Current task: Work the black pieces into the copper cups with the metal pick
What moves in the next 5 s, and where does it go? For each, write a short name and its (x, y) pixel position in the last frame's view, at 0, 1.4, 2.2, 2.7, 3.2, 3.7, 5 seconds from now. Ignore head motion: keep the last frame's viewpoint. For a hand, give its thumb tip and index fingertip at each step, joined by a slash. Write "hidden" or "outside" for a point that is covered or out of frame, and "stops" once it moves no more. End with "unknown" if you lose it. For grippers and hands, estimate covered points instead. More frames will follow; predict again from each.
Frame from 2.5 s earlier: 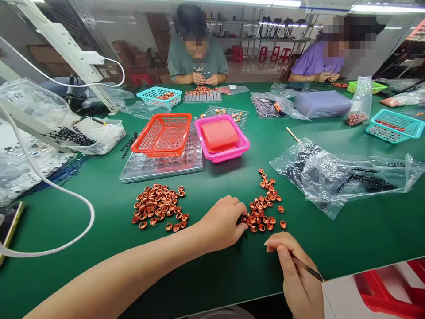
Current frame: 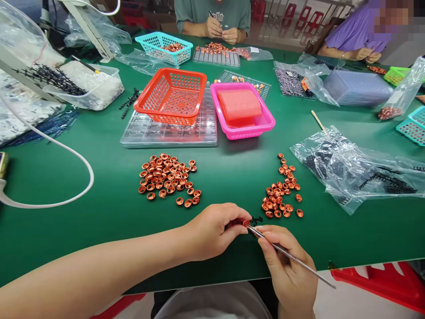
metal tweezers: (291, 256) (294, 254) (292, 257) (292, 265) (295, 270) (288, 267) (284, 272)
right hand: (215, 243)/(215, 238) (225, 245)/(225, 242) (222, 245)/(222, 242) (221, 248)/(220, 244) (223, 250)/(222, 249) (218, 248)/(217, 246) (215, 250)/(215, 247)

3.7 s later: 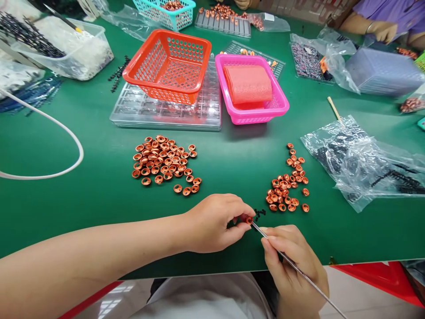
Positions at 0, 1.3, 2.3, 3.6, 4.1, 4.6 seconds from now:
metal tweezers: (299, 271) (293, 274) (299, 274) (303, 277) (302, 275) (316, 270)
copper cup: (248, 220) (246, 224) (245, 227) (249, 229) (247, 230) (251, 226)
left hand: (202, 224)/(208, 222) (203, 222)/(206, 221) (202, 224)/(204, 228) (204, 228)/(208, 229) (203, 228)/(207, 234) (205, 226)/(209, 228)
right hand: (220, 242)/(220, 242) (217, 243)/(218, 243) (218, 246)/(219, 243) (220, 246)/(223, 246) (220, 248)/(221, 244) (228, 242)/(232, 243)

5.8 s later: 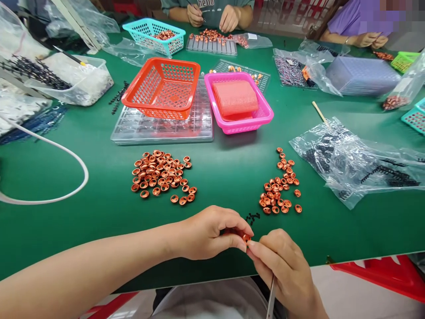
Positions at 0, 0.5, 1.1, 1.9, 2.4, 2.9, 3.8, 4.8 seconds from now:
metal tweezers: (272, 292) (267, 289) (265, 289) (327, 289) (325, 286) (338, 252) (298, 245) (300, 250)
copper cup: (246, 238) (245, 244) (245, 246) (211, 212) (195, 195) stops
copper cup: hidden hidden hidden hidden hidden (246, 220) (241, 213) (239, 210)
left hand: (201, 246)/(206, 243) (200, 246)/(205, 252) (198, 247)/(203, 253) (162, 192)/(166, 193) (214, 204)/(214, 204) (193, 217)/(196, 217) (197, 217)/(201, 215) (196, 216)/(200, 212)
right hand: (210, 254)/(202, 246) (207, 261)/(196, 249) (204, 259)/(195, 253) (238, 240)/(244, 243) (236, 237)/(240, 238) (263, 234)/(249, 232) (229, 239)/(227, 236) (229, 242)/(229, 238)

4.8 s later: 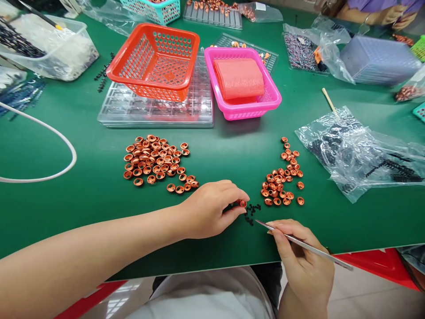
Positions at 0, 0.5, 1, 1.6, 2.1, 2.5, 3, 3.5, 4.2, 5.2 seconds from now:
metal tweezers: (304, 245) (301, 246) (315, 262) (300, 257) (298, 260) (295, 264) (297, 267) (296, 268) (296, 271) (297, 273)
copper cup: (242, 203) (243, 204) (248, 216) (247, 216) (246, 217) (246, 217) (245, 219) (246, 220) stops
left hand: (196, 207)/(200, 204) (196, 207)/(200, 203) (202, 219)/(207, 217) (202, 220)/(206, 218) (203, 221)/(206, 219) (201, 219)/(207, 218) (203, 220)/(207, 218) (202, 221)/(206, 220) (201, 220)/(204, 222) (204, 223)/(207, 222)
right hand: (228, 234)/(230, 230) (225, 234)/(226, 231) (233, 239)/(235, 237) (222, 238)/(224, 235) (221, 239)/(221, 235) (218, 239)/(220, 237) (219, 240)/(221, 238) (218, 241)/(221, 239) stops

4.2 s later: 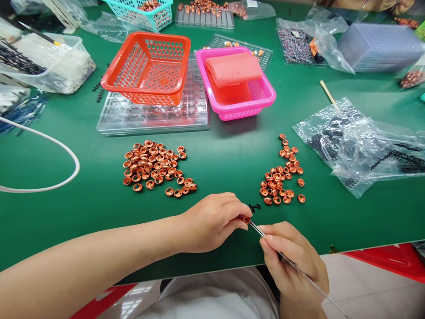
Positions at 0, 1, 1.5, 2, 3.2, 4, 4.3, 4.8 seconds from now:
metal tweezers: (299, 270) (301, 273) (306, 271) (302, 271) (337, 254) (330, 258) (362, 275) (363, 280)
copper cup: (246, 220) (249, 221) (248, 221) (248, 223) (254, 220) hidden hidden (199, 179)
left hand: (200, 221)/(203, 222) (203, 224)/(206, 223) (203, 223)/(206, 222) (201, 224)/(207, 223) (206, 233)/(205, 222) (147, 183)/(152, 186) (186, 196)/(194, 191) (221, 203)/(216, 202)
right hand: (220, 242)/(219, 241) (220, 243)/(220, 243) (223, 242)/(222, 241) (220, 242)/(220, 240) (252, 237)/(259, 235) (244, 241)/(249, 238) (272, 244)/(281, 246) (271, 250)/(279, 251)

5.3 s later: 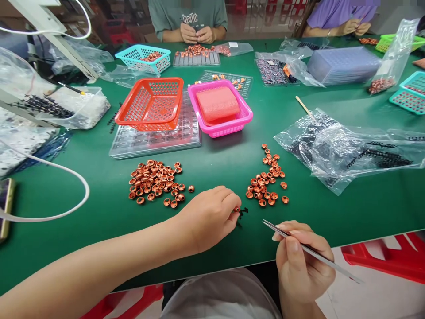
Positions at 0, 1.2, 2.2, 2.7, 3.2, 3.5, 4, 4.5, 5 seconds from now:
metal tweezers: (312, 252) (276, 228) (276, 230) (275, 231) (275, 230) (284, 241) (277, 243) (274, 242) (281, 249)
copper cup: (238, 211) (221, 205) (221, 208) (221, 212) (222, 212) (221, 212) (222, 210) (222, 210) (225, 214)
left hand: (186, 207)/(188, 210) (179, 214)/(181, 207) (176, 218)/(182, 213) (176, 219)/(181, 213) (179, 217)/(182, 217) (178, 217)/(184, 219) (179, 216)/(184, 218) (179, 216)/(185, 218) (183, 222)/(187, 222)
right hand: (244, 237)/(248, 238) (215, 227)/(216, 224) (213, 227)/(215, 224) (213, 228)/(215, 224) (215, 228)/(216, 225) (219, 238)/(218, 235) (212, 239)/(210, 236) (211, 238)/(209, 237) (214, 238)/(213, 238)

